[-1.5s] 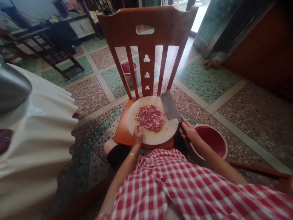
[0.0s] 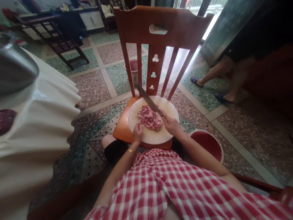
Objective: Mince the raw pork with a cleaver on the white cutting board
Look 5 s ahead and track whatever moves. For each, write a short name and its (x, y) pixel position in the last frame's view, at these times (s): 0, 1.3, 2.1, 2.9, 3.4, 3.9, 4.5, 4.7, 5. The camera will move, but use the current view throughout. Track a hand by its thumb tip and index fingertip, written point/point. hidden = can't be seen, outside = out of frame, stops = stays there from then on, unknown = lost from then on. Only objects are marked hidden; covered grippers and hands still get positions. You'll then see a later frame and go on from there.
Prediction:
steel cleaver: (150, 101) (146, 103) (148, 114) (156, 124) (152, 113) (153, 112) (152, 101) (150, 113) (150, 96)
left hand: (140, 126)/(142, 124) (140, 126)/(142, 124) (139, 125)/(141, 124) (133, 124)/(135, 123) (140, 124)/(142, 123) stops
right hand: (163, 119)/(161, 110) (158, 123)/(156, 114) (159, 127)/(156, 119) (170, 125)/(169, 122) (164, 120)/(163, 118) (162, 124)/(159, 115) (162, 119)/(161, 109) (159, 125)/(157, 117) (161, 120)/(159, 110)

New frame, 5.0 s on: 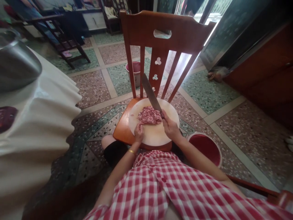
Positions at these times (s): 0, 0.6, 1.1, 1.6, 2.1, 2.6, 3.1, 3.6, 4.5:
steel cleaver: (153, 98) (153, 116) (155, 113) (157, 106) (158, 99) (156, 109) (157, 115) (161, 114) (160, 113)
right hand: (163, 122)/(161, 112) (160, 126)/(158, 119) (162, 124)/(160, 116) (166, 122)/(165, 112) (167, 121)/(166, 112) (164, 124)/(163, 116) (164, 127)/(162, 119) (167, 125)/(165, 118) (168, 125)/(165, 117)

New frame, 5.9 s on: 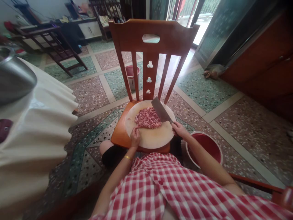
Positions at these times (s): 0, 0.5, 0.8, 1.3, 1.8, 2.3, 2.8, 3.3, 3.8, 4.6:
steel cleaver: (163, 112) (156, 115) (152, 117) (162, 89) (150, 100) (149, 118) (153, 120) (153, 113) (150, 104) (148, 110)

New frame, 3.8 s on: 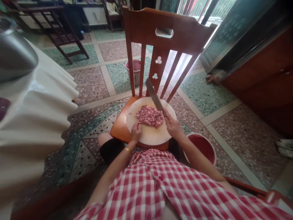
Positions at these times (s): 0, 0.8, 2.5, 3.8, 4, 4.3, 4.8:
steel cleaver: (157, 100) (153, 106) hidden (157, 94) (151, 113) (151, 99) (155, 92)
left hand: (139, 126)/(142, 124) (139, 126)/(141, 124) (135, 122)/(137, 120) (141, 123)/(145, 121) (140, 124)/(143, 122) (141, 120)/(143, 118) (137, 125)/(139, 124)
right hand: (165, 120)/(164, 110) (160, 123)/(159, 114) unknown

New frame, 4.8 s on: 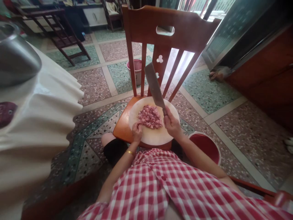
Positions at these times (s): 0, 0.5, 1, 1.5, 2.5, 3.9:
steel cleaver: (157, 92) (149, 105) (148, 120) (149, 119) (151, 99) (149, 115)
right hand: (164, 119)/(165, 108) (159, 126)/(156, 117) (157, 131)/(153, 124) (158, 130)/(154, 123) (161, 122)/(160, 111) (157, 124)/(154, 117)

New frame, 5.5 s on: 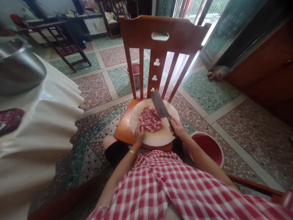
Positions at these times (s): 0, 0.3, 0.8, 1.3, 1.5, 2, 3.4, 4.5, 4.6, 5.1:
steel cleaver: (162, 109) (177, 125) (168, 127) (152, 113) (151, 104) (148, 105) hidden (152, 115) (154, 119) (152, 114)
right hand: (171, 120)/(169, 115) (183, 135)/(182, 132) (174, 138)/(173, 135) (158, 123)/(156, 118) (160, 119)/(159, 111) (159, 122)/(156, 114) unknown

